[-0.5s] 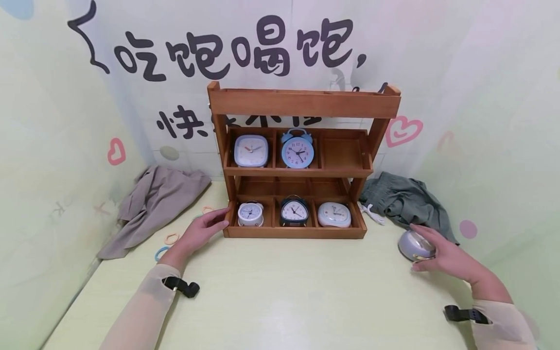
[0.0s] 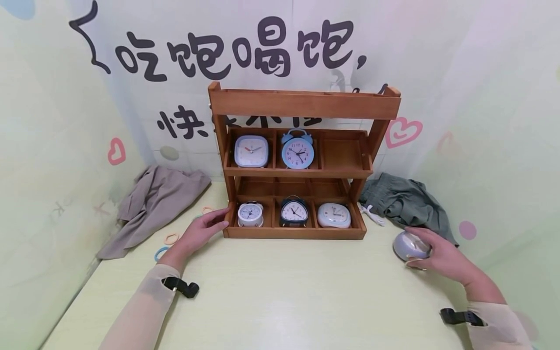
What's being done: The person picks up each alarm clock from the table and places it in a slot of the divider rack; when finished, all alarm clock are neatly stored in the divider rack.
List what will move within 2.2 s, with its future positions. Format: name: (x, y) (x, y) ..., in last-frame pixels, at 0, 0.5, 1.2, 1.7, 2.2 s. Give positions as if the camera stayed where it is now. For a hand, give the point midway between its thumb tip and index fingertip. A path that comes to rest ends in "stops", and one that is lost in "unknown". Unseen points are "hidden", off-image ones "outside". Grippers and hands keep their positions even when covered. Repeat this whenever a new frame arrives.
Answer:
round silver alarm clock: (411, 248) (393, 234) (367, 174) (351, 147) (343, 148)
right hand: (407, 248) (391, 236) (364, 176) (348, 147) (340, 148)

